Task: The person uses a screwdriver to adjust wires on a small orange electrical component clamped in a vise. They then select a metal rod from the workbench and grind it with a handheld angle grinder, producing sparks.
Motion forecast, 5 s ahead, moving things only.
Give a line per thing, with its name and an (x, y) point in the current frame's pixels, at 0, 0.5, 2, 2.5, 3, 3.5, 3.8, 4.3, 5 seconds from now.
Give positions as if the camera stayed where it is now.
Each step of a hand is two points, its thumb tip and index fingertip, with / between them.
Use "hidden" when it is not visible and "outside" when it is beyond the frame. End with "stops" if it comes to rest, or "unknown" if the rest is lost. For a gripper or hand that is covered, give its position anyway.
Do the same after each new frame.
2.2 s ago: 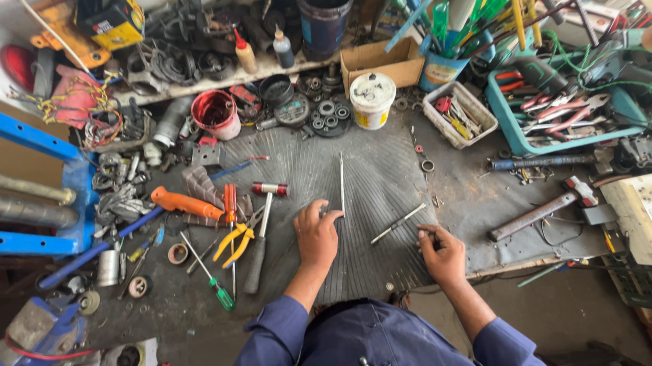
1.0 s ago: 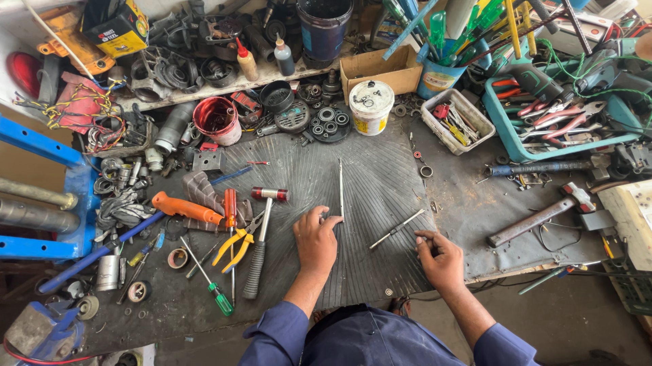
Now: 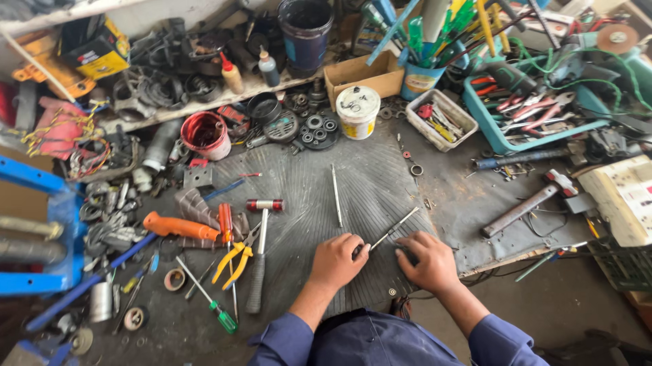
metal rod with dark middle and flat tip: (390, 232) (378, 223) (334, 259) (312, 264) stops
green angle grinder with brown disc: (631, 61) (631, 61) (614, 149) (356, 258) (349, 263) (407, 236) (445, 219) (496, 198) (487, 201)
green twisted power cord: (555, 66) (555, 66) (555, 66) (555, 66) (555, 66) (555, 66) (555, 66) (546, 84) (570, 97)
left hand: (368, 246)/(359, 245) (365, 240)/(362, 235) (316, 276)/(308, 276) (302, 286)/(290, 269) (297, 283)/(288, 253) (355, 280)/(353, 258) (396, 286)/(400, 273) (445, 255)/(447, 237) (446, 239)/(440, 235)
right hand: (401, 251)/(400, 240) (401, 253)/(396, 231) (551, 200)/(548, 159) (393, 267)/(390, 229) (385, 267)/(388, 232) (402, 253)/(406, 216) (411, 250)/(407, 214) (557, 120)/(572, 105) outside

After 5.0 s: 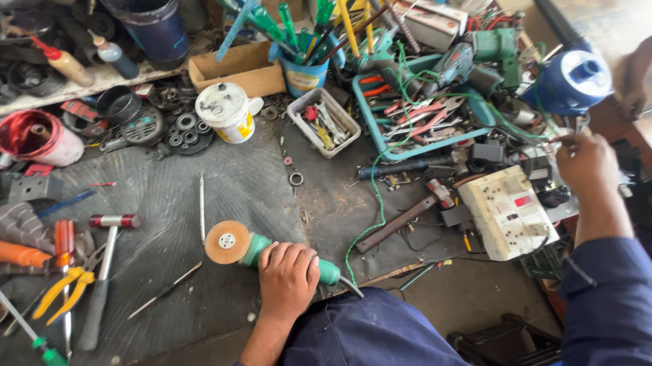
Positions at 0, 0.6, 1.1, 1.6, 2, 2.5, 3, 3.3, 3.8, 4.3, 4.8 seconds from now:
green twisted power cord: (469, 100) (434, 99) (371, 193) (371, 193) (378, 172) (375, 170) (376, 171) (417, 171) (439, 202) (441, 197) (435, 196)
left hand: (318, 258)/(314, 253) (325, 261)/(318, 253) (326, 261)/(319, 255) (319, 270)/(314, 267) (318, 272)/(314, 267) (319, 270)/(314, 266) (317, 268)/(312, 265) (313, 269)/(310, 265) (308, 270)/(306, 265) (313, 270)/(311, 266) (283, 303)/(286, 294)
right hand: (562, 149)/(563, 142) (539, 117)/(538, 114) (382, 248)/(389, 236) (424, 162)/(435, 164) (407, 139)/(400, 126) (399, 146)/(396, 133) (397, 142)/(396, 127) (502, 164)/(530, 150) (517, 241)/(532, 227) (514, 237)/(527, 228) (355, 261)/(368, 230)

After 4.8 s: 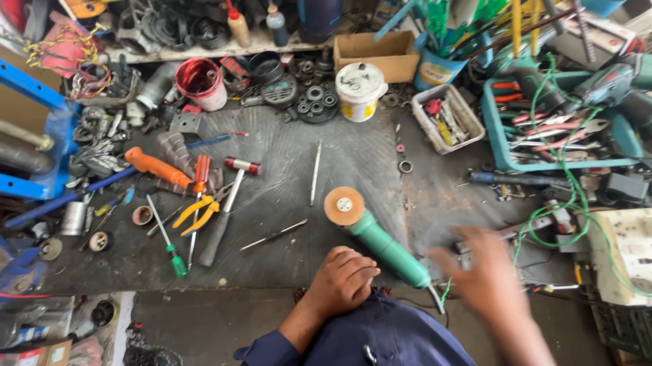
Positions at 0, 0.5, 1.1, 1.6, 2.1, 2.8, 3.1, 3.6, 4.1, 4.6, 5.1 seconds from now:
metal rod with dark middle and flat tip: (273, 236) (275, 234) (284, 233) (309, 247) (312, 235) hidden hidden hidden hidden (318, 239) (322, 236)
green angle grinder with brown disc: (374, 236) (376, 232) (373, 229) (370, 225) stops
left hand: (369, 276)/(375, 269) (280, 248)/(276, 229) (291, 239)/(284, 231) (305, 243)/(319, 242) (314, 242)/(309, 234) (332, 224)/(329, 222) (337, 227)/(335, 225) (337, 231)/(335, 230) (328, 246)/(327, 247) (317, 252)/(320, 232) (318, 256)/(326, 233)
right hand: (447, 258)/(467, 233) (365, 244)/(389, 223) (365, 242)/(376, 211) (362, 241)/(371, 208) (360, 241)/(370, 207) (359, 242)/(369, 208) (361, 242)/(369, 208) (360, 243)/(369, 213) (359, 242)/(369, 207) (359, 241)/(368, 207) (360, 243)/(371, 217)

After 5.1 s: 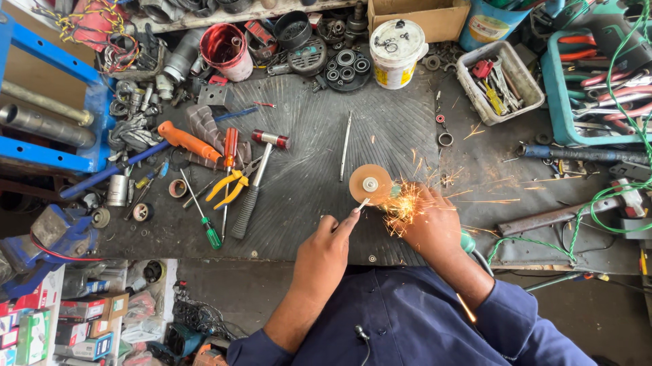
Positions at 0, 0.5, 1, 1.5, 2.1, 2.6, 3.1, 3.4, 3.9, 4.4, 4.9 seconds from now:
metal rod with dark middle and flat tip: (350, 216) (353, 217) (354, 217) (340, 226) (348, 224) (350, 218) (350, 219) (316, 207) (342, 188) (341, 190) (347, 189)
left hand: (346, 235)/(355, 211) (350, 235)/(357, 213) (351, 234)/(356, 212) (341, 229)/(346, 207) (350, 232)/(351, 211) (351, 231)/(351, 211) (351, 232)/(351, 211) (314, 217)/(322, 202) (353, 195)/(345, 185) (353, 193)/(345, 181) (360, 191)/(351, 183)
right hand: (391, 221)/(403, 194) (391, 219)/(410, 203) (393, 222)/(407, 207) (391, 219)/(402, 186) (390, 219)/(403, 184) (403, 215)/(407, 192) (394, 216)/(401, 188) stops

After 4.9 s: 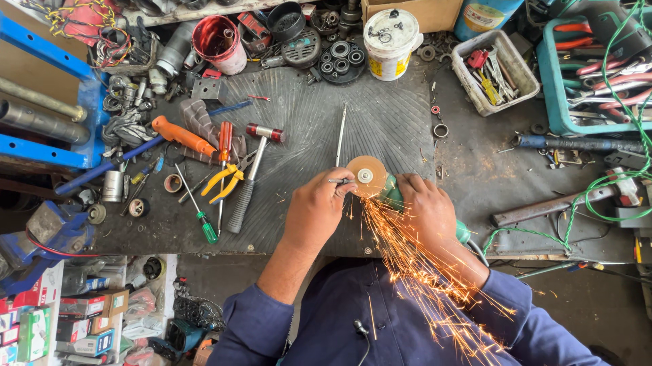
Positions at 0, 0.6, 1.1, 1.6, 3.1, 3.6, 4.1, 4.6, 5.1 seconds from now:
metal rod with dark middle and flat tip: (342, 181) (338, 177) (310, 167) (325, 159) (346, 155) (348, 154) (350, 150) (354, 146) (370, 142)
left hand: (355, 183)/(346, 175) (351, 180)/(341, 174) (322, 169)/(316, 162) (338, 164)/(328, 156) (360, 163)/(347, 150) (360, 163)/(350, 151) (360, 160)/(352, 150) (358, 154)/(356, 146) (366, 154)/(371, 140)

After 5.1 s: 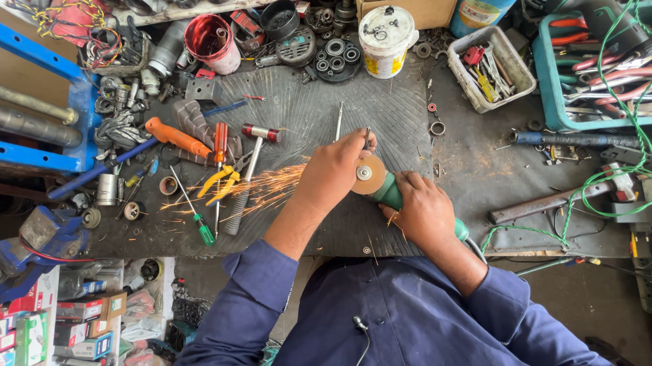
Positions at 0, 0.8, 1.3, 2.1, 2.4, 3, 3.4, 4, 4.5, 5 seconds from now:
metal rod with dark middle and flat tip: (367, 141) (323, 130) (314, 146) (299, 187) (310, 185) (322, 209) (336, 209) stops
left hand: (363, 154)/(368, 139) (330, 129)/(329, 125) (320, 144)/(318, 142) (282, 182)/(298, 180) (295, 184)/(309, 181) (330, 214)/(323, 203) (335, 222)/(338, 204) stops

